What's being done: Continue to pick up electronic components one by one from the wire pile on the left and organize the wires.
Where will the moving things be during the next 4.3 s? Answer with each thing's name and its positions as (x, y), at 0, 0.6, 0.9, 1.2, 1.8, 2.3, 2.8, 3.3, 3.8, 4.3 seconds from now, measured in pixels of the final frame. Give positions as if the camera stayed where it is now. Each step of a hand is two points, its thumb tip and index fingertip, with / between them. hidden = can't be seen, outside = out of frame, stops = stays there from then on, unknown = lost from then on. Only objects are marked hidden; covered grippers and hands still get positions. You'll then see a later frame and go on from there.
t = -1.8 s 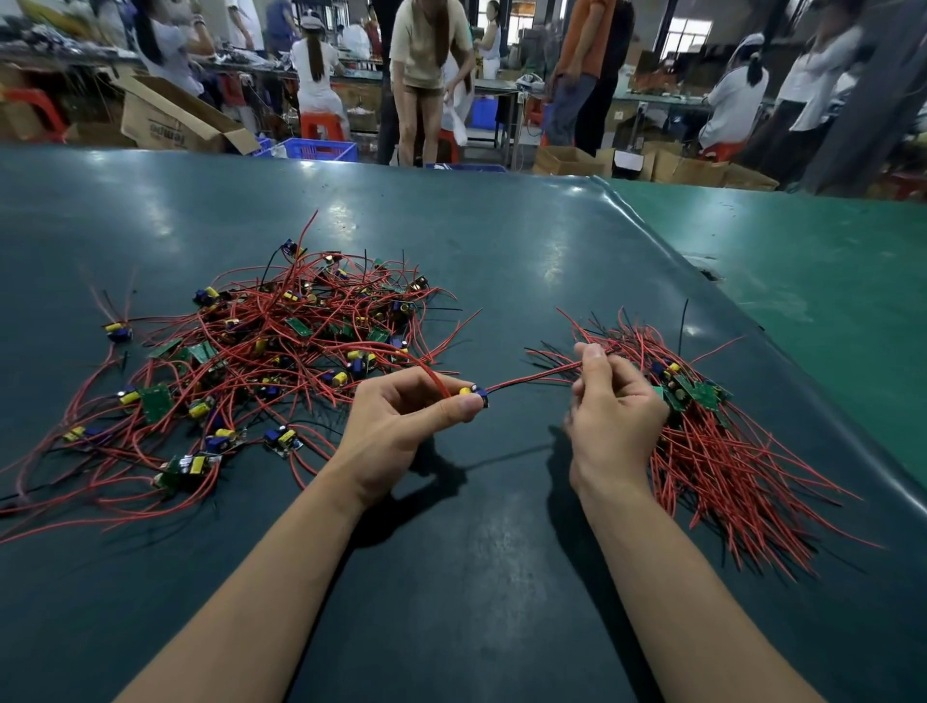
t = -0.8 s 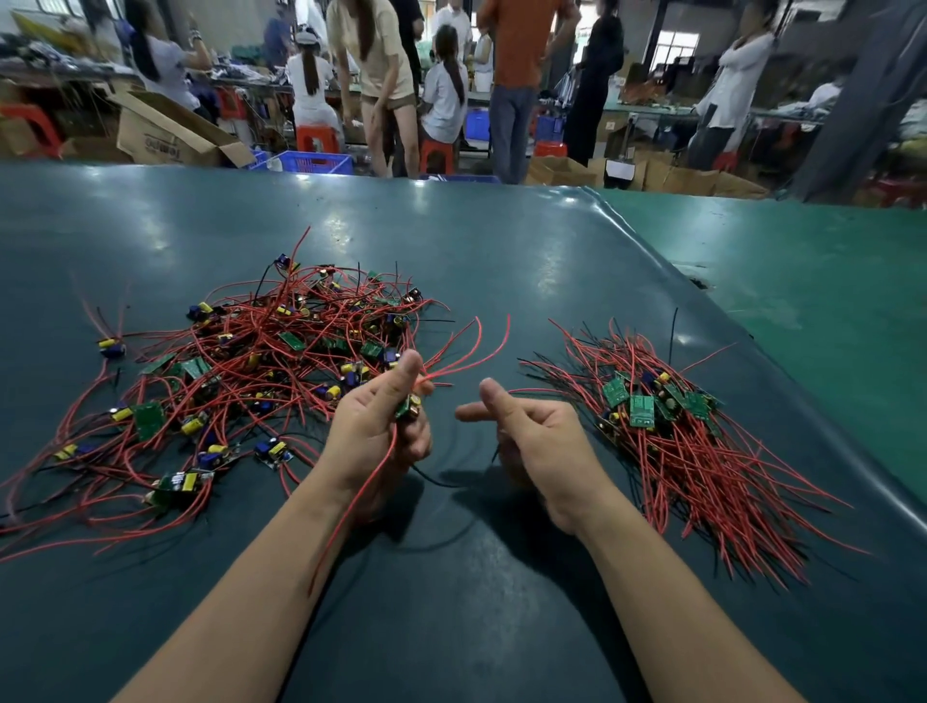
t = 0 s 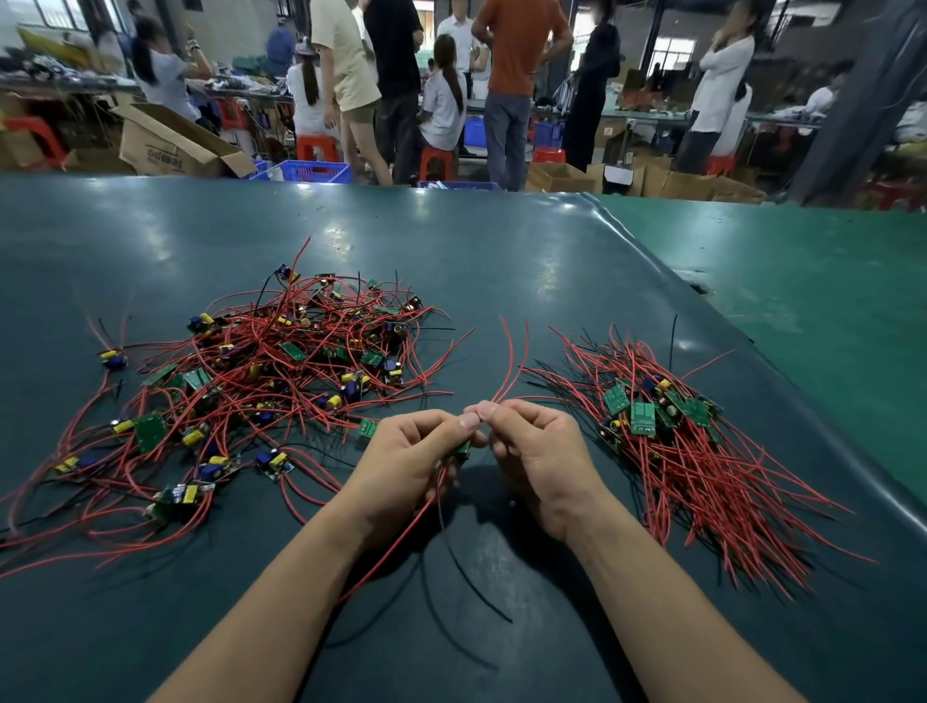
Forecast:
small green circuit board with red and black wires: (462, 448) (459, 479) (451, 484) (439, 434) (484, 401) (655, 385) (681, 411) stops
small green circuit board with red and black wires: (368, 428) (368, 428) (368, 428) (368, 428) (368, 428) (368, 428) (368, 428) (372, 430) (369, 374) (470, 414)
left hand: (480, 416)/(482, 446) (486, 454)/(464, 474) (483, 466)/(458, 475) (468, 405)/(461, 427) (430, 378)/(462, 402) (377, 366)/(391, 383) (357, 396)/(343, 394) (409, 416)/(369, 417) (397, 375)/(379, 354) (481, 427)/(464, 378)
right hand: (473, 407)/(469, 423) (545, 373)/(534, 383) (558, 367)/(546, 384) (559, 358)/(533, 386) (469, 414)/(464, 426) (634, 378)/(618, 373) (657, 386)/(632, 392) (558, 374)/(546, 411) (506, 386)/(497, 423) (479, 399)/(470, 409)

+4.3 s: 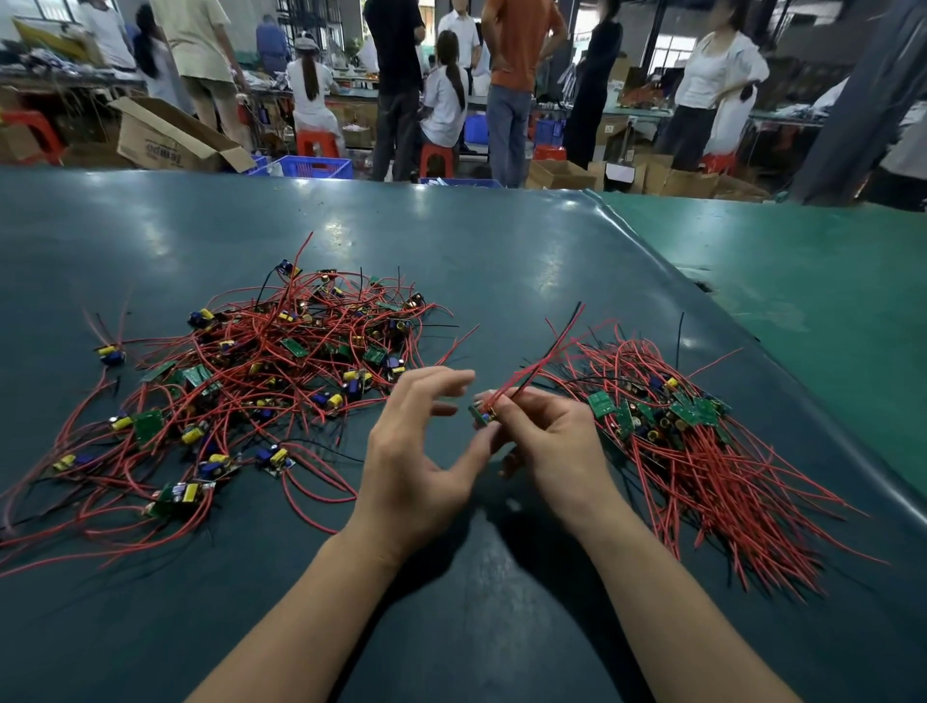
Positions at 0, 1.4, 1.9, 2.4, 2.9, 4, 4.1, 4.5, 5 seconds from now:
small green circuit board with red and black wires: (482, 415) (479, 407) (473, 422) (466, 416) (464, 417) (367, 395) (380, 415) (452, 437) (466, 467)
left hand: (487, 427)/(470, 376) (477, 421)/(467, 402) (496, 447)/(477, 429) (485, 437)/(474, 420) (485, 437)/(471, 419) (376, 352)/(388, 402) (389, 344)/(392, 414) (450, 381)/(460, 430) (500, 437)/(490, 448)
right hand: (486, 398)/(476, 408) (535, 374)/(525, 392) (573, 369)/(560, 380) (602, 364)/(590, 384) (519, 379)/(506, 400) (587, 356)/(566, 365) (558, 360)/(537, 372) (482, 404)/(473, 402) (480, 408)/(479, 431)

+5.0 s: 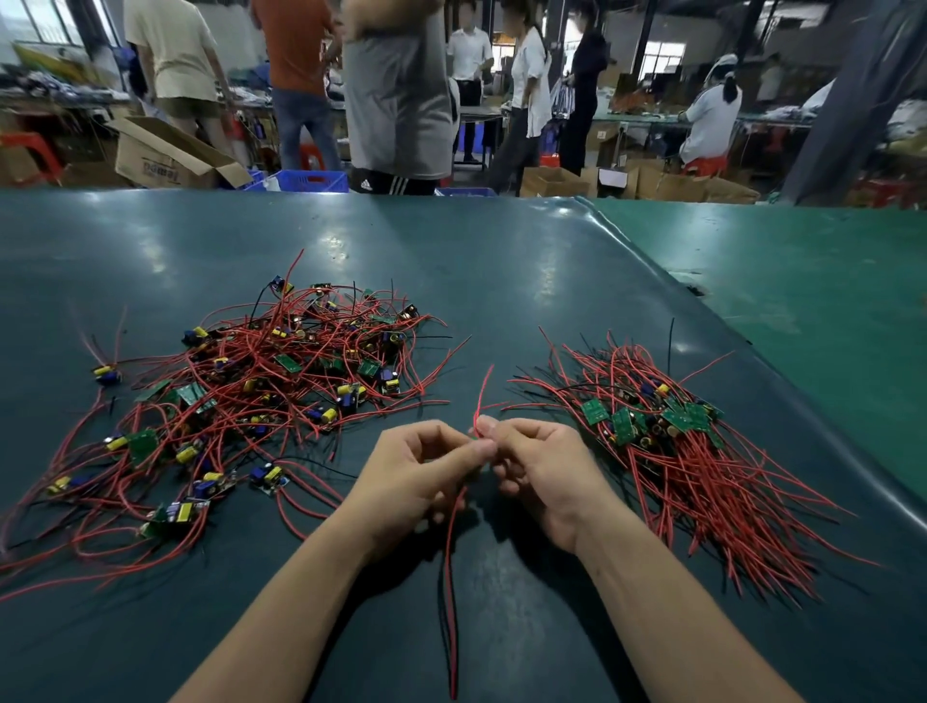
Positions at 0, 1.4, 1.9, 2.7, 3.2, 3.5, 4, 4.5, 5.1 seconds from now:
small green circuit board with red and black wires: (455, 480) (455, 458) (464, 473) (515, 400) (643, 410) stops
small green circuit board with red and black wires: (323, 415) (323, 415) (323, 415) (323, 415) (323, 415) (323, 415) (325, 417) (323, 408) (322, 391)
left hand: (491, 448)/(481, 459) (477, 437)/(455, 450) (482, 465)/(461, 477) (441, 424)/(450, 385) (354, 411)/(343, 383) (342, 417)/(323, 398) (345, 413)/(326, 401) (318, 416)/(326, 401) (347, 449)/(367, 423)
right hand: (471, 420)/(471, 442) (491, 396)/(475, 425) (553, 374)/(541, 391) (488, 394)/(485, 441) (620, 382)/(595, 385) (528, 387)/(504, 420) (508, 395)/(489, 433) (506, 398)/(490, 435) (502, 399)/(486, 436)

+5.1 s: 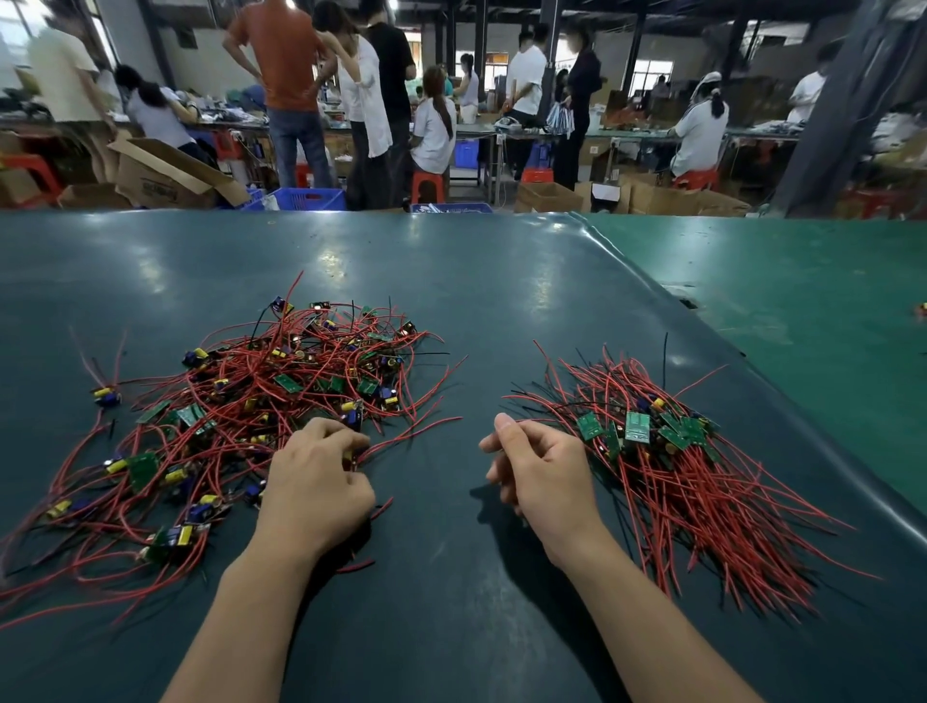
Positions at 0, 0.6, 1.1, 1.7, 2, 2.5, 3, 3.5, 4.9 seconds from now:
small green circuit board with red and black wires: (322, 412) (322, 391) (426, 413) (464, 439) (449, 433) (455, 423) (389, 400) (393, 410) (465, 490)
left hand: (347, 468)/(366, 442) (333, 399)/(302, 397) (438, 427)/(417, 394) (455, 446)/(448, 426) (446, 415)/(444, 440) (459, 432)/(459, 437) (400, 403)/(395, 415) (413, 412)/(410, 411) (489, 467)/(475, 488)
right hand: (500, 416)/(485, 453) (500, 414)/(485, 451) (476, 418)/(448, 439) (473, 426)/(477, 435) (465, 445)/(460, 437) (506, 397)/(501, 420) (610, 383)/(589, 391) (493, 407)/(478, 431) (489, 422)/(490, 435)

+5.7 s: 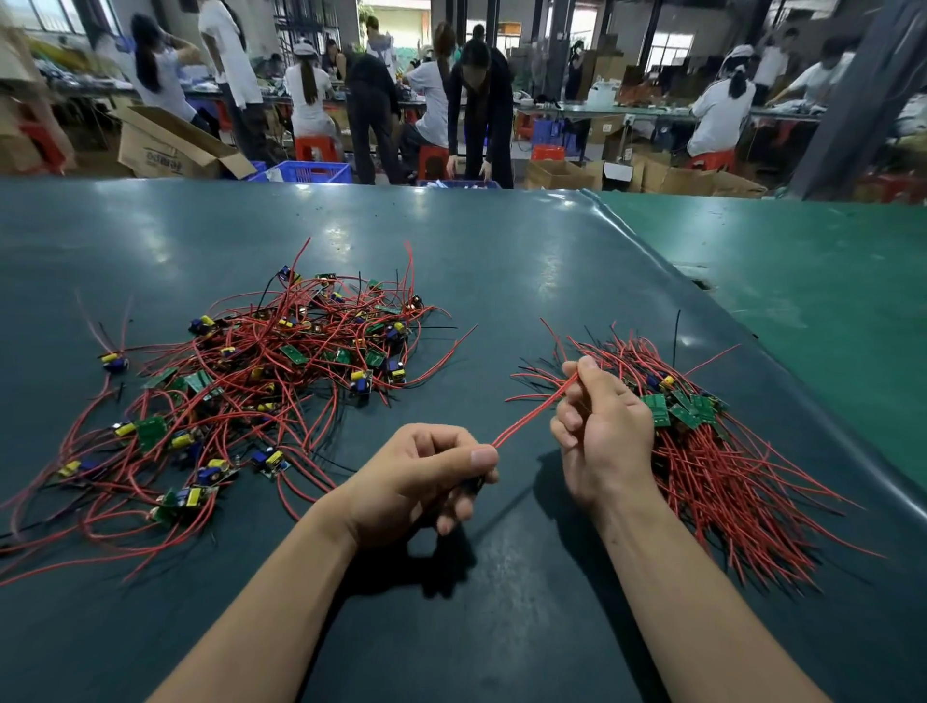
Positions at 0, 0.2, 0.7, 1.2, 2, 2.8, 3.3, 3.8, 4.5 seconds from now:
small green circuit board with red and black wires: (474, 480) (457, 426) (564, 363) (633, 423) stops
small green circuit board with red and black wires: (359, 384) (359, 384) hidden hidden hidden (496, 429) (462, 397) (415, 428) (444, 481)
left hand: (495, 457)/(492, 480) (454, 393)/(491, 412) (375, 363)/(403, 380) (377, 398)/(364, 388) (389, 403)/(381, 397) (484, 413)/(469, 390) (421, 379)/(427, 384) (429, 379)/(429, 386) (495, 446)/(485, 459)
right hand: (581, 361)/(566, 371) (556, 350)/(542, 387) (568, 346)/(560, 386) (646, 384)/(614, 383) (543, 380)/(519, 409) (494, 397)/(491, 402) (503, 388)/(501, 394) (546, 361)/(511, 404) (529, 381)/(516, 394)

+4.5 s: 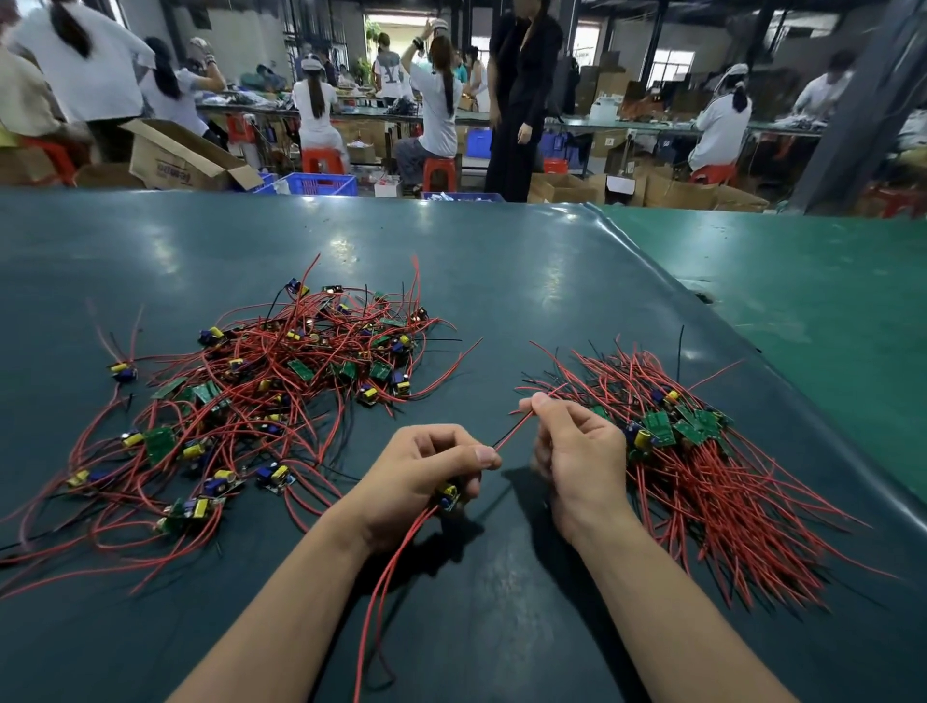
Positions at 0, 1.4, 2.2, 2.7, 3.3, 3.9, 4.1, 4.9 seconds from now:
small green circuit board with red and black wires: (449, 494) (462, 471) (490, 425) (477, 421) (471, 424) (472, 427) (456, 417) (477, 425)
left hand: (500, 460)/(491, 473) (498, 435)/(491, 450) (483, 429)/(477, 413) (490, 443)/(478, 410) (491, 443)/(475, 415) (489, 450)/(477, 417) (473, 440)/(462, 408) (461, 399)/(464, 440)
right hand: (534, 395)/(522, 407) (572, 374)/(559, 380) (493, 406)/(478, 410) (495, 405)/(500, 429) (541, 390)/(520, 398) (595, 385)/(573, 389) (626, 372)/(595, 375) (458, 435)/(468, 419)

